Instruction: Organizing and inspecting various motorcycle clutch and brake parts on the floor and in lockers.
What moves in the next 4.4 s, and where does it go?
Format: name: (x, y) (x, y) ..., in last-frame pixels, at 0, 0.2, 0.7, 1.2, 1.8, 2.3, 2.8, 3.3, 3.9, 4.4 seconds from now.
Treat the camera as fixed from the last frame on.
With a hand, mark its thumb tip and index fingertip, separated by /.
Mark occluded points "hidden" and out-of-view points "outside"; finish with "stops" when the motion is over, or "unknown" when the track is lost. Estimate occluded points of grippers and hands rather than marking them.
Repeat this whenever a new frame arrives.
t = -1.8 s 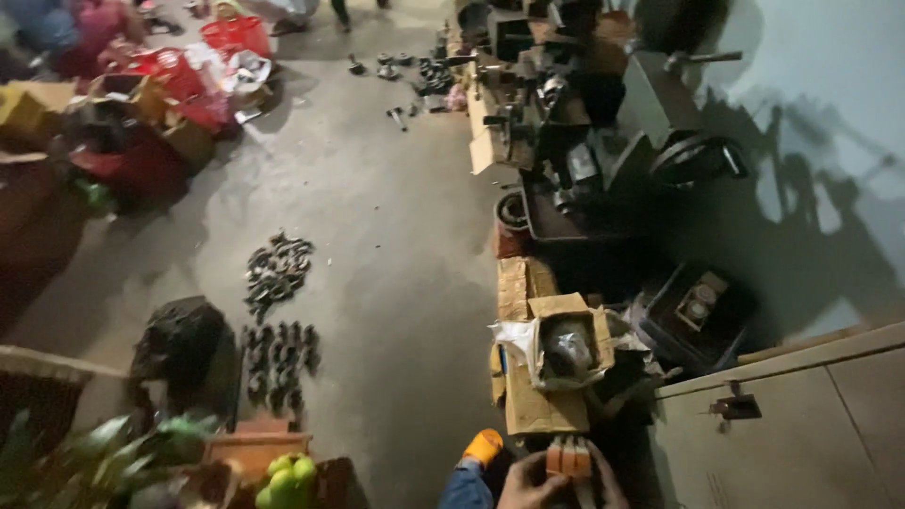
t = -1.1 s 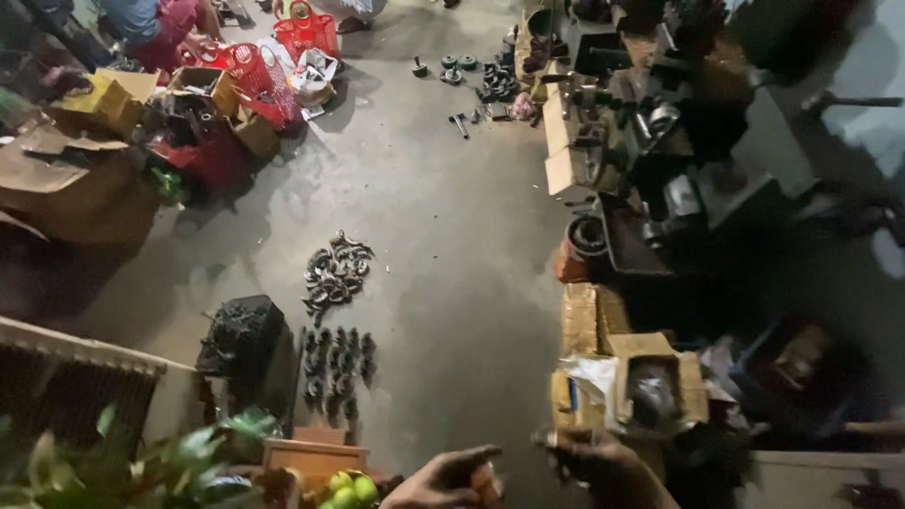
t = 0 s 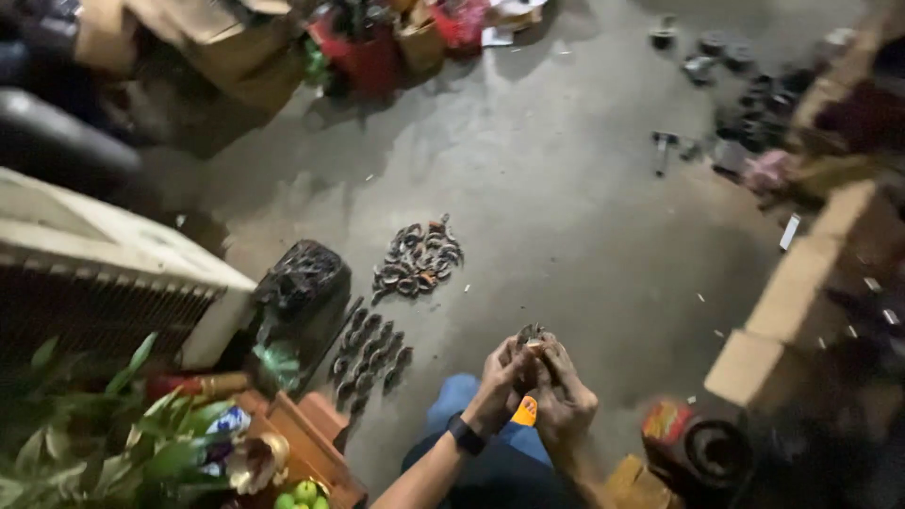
set of orange-lined clutch shoes: (530, 344) (529, 263) (580, 110) (685, 25) (686, 54) (664, 57) (648, 59) (635, 61) (638, 44) (638, 44)
left hand: (523, 352)/(530, 343) (524, 264)/(532, 259) (568, 101)/(588, 108) (675, 14)/(684, 36) (681, 46)/(675, 66) unknown
right hand: (541, 366)/(550, 343) (550, 273)/(546, 263) (653, 114)/(651, 113) (731, 67)/(727, 67) (759, 96)/(756, 99) (799, 171)/(796, 173) (682, 136)/(677, 140) (649, 81)/(645, 88) (629, 62)/(625, 69) (690, 52)/(683, 57)

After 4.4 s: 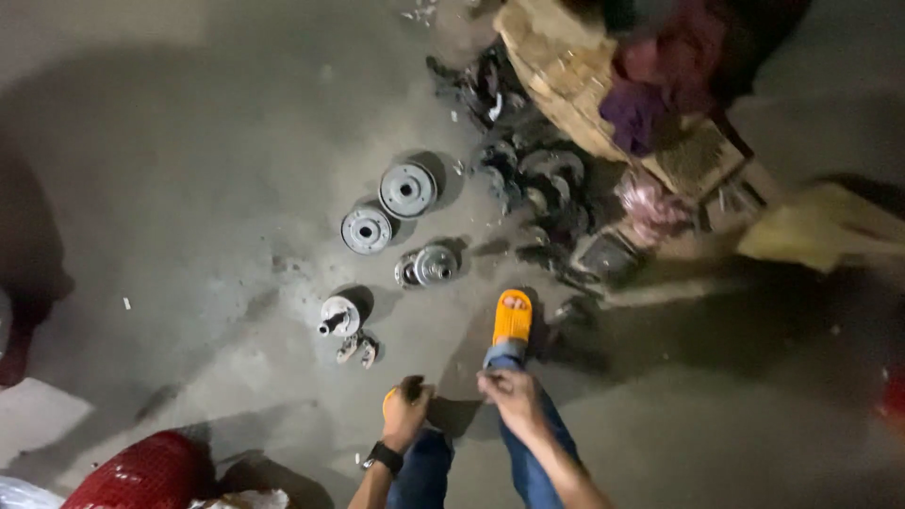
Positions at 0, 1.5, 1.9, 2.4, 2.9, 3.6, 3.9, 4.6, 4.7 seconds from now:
large round clutch assembly: (407, 189) (455, 203) (469, 225) (440, 219) (410, 187) stops
small round clutch assembly: (366, 230) (366, 230) (366, 230) (366, 230) (366, 230) (369, 226) (368, 227) (425, 213) (424, 214)
left hand: (428, 384)/(417, 375) (422, 230)/(417, 212) (444, 238)/(455, 220) (401, 225)/(402, 211) (344, 238)/(339, 232) (328, 233)/(322, 228) (329, 236)/(321, 233) (362, 224)/(357, 219) (359, 223)/(356, 219)
right hand: (483, 375)/(480, 374) (458, 172)/(457, 176) (491, 166)/(465, 193) (450, 180)/(441, 187) (418, 202)/(417, 177) (395, 244)/(375, 228) (386, 247)/(374, 212) (447, 211)/(422, 188) (446, 217)/(421, 192)

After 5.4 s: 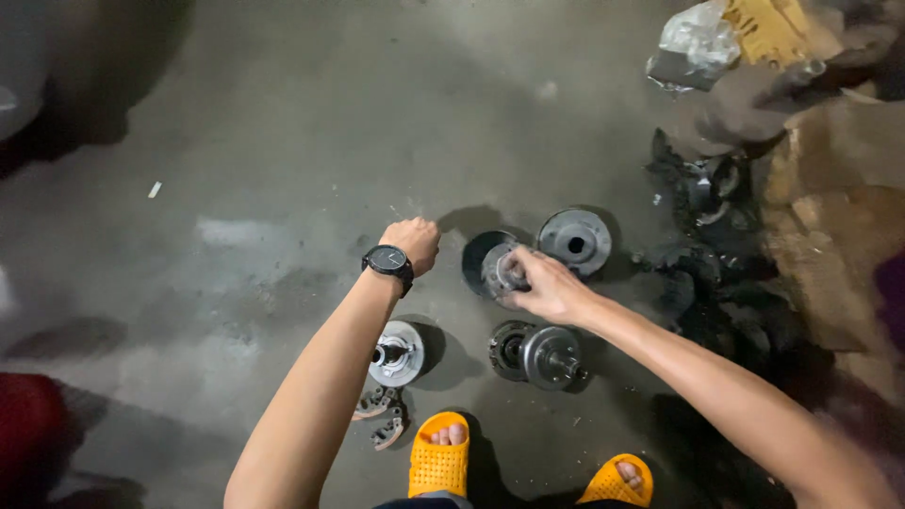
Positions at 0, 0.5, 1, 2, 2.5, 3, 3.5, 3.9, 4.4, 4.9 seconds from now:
large round clutch assembly: (575, 243) (575, 243) (575, 243) (567, 252) (535, 153) stops
small round clutch assembly: (506, 271) (498, 263) (473, 219) (440, 189) (459, 186) stops
large steel clutch bell: (575, 246) (575, 246) (575, 246) (567, 254) (535, 156) stops
small steel clutch bell: (489, 264) (489, 264) (487, 218) (445, 191) (458, 188) stops
beige rag: (887, 139) (887, 139) (887, 139) (887, 139) (887, 139) (887, 139) (887, 139) (887, 139) (903, 125) outside
left hand: (434, 250)/(425, 248) (477, 266)/(470, 229) (480, 264)/(483, 184) (422, 219)/(422, 176) (511, 199)/(508, 174) (691, 225)/(690, 197) (712, 194)/(710, 172) (746, 149)/(746, 139) (699, 138)/(697, 129) outside
right hand: (512, 299)/(512, 266) (564, 342)/(559, 312) (590, 290)/(602, 269) (552, 280)/(568, 283) (551, 276)/(551, 268) (817, 335)/(815, 315) (761, 303)/(766, 280) (878, 234)/(878, 209) (861, 172)/outside outside

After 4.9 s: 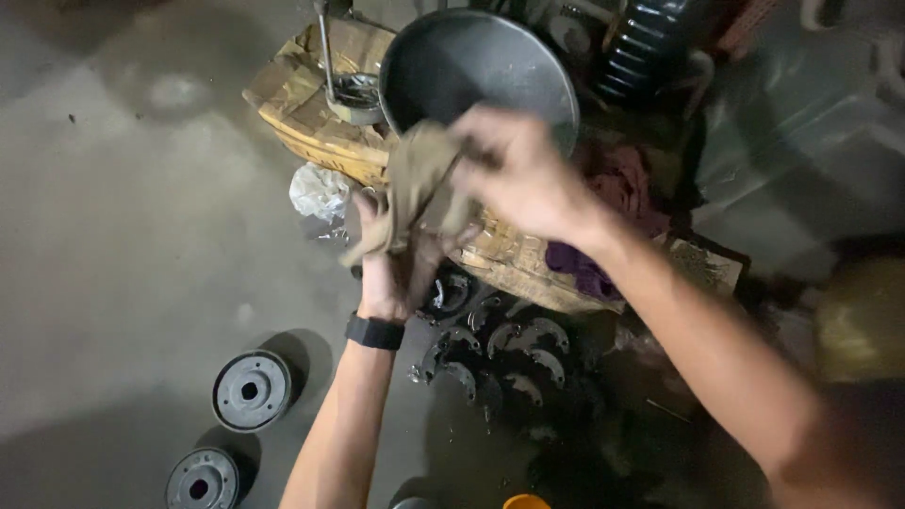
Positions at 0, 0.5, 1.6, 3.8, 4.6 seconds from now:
beige rag: (417, 191) (182, 279) (30, 356) (250, 260) (250, 260)
round metal basin: (478, 88) (480, 101) (219, 264) (253, 207) (253, 207)
bunch of maroon and purple rags: (615, 219) (615, 219) (615, 219) (600, 198) (143, 236)
stained cardboard box: (537, 247) (537, 247) (537, 247) (537, 247) (540, 178)
left hand: (368, 199)/(411, 177) (104, 253)/(131, 232) outside (392, 298)/(391, 244) (159, 236)/(129, 213)
right hand: (474, 157)/(464, 141) (506, 179)/(483, 193) (298, 285)/(297, 292) (614, 226)/(647, 182) (511, 194)/(520, 178)

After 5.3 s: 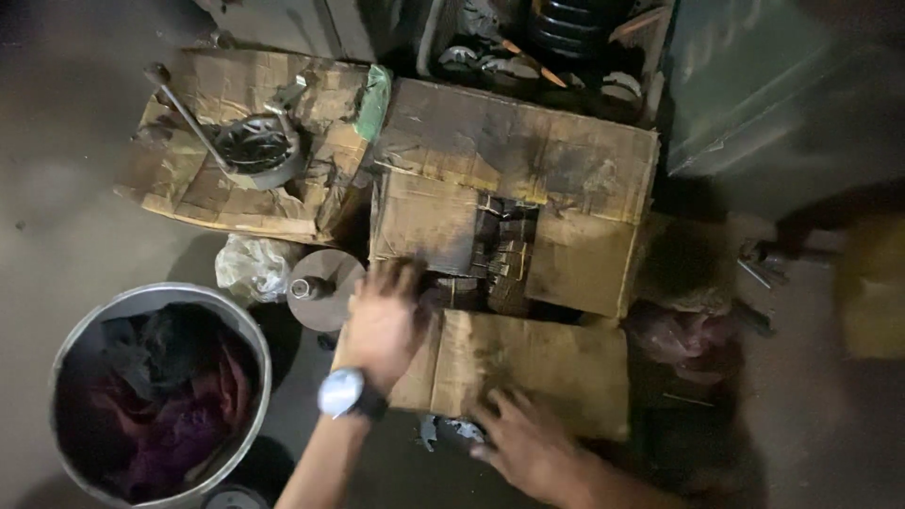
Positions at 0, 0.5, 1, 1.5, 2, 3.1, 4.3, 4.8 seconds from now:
stained cardboard box: (502, 254) (497, 248) (500, 221) (508, 224) (507, 220) (484, 216) stops
left hand: (420, 315)/(405, 266) (412, 272)/(415, 231) (370, 254)/(364, 232) (385, 268)/(343, 243) (424, 311)/(383, 275) (491, 309)/(467, 280) (469, 317)/(464, 286) (487, 320)/(478, 294)
right hand: (467, 437)/(473, 393) (465, 409)/(476, 369) (466, 402)/(477, 363) (470, 399)/(477, 363) (403, 229)/(411, 197) (523, 235)/(475, 239) (519, 254)/(469, 255) (543, 251)/(483, 252)

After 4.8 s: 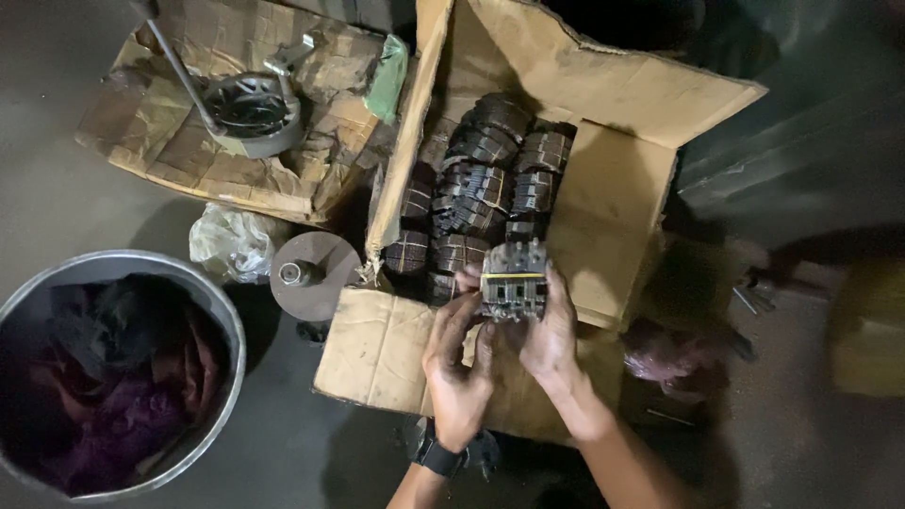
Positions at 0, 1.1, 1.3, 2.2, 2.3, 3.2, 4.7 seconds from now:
banded bundle of clutch shoes: (513, 281) (457, 325) (430, 330) (410, 362) (426, 360) (440, 365) (327, 430)
banded bundle of clutch shoes: hidden hidden hidden (491, 280) (509, 283) (520, 303) (377, 508)
left hand: (489, 330)/(483, 301) (416, 323)/(456, 306) (429, 352)/(407, 317) (404, 358)/(414, 322) (414, 356)/(427, 317) (428, 360)/(448, 322) (325, 448)/(310, 420)
right hand: (555, 263)/(492, 257) (471, 374)/(482, 335) (459, 376)/(463, 339) (486, 295)/(493, 249) (520, 281)/(493, 258) (550, 280)/(489, 290) (428, 214)/(424, 190)

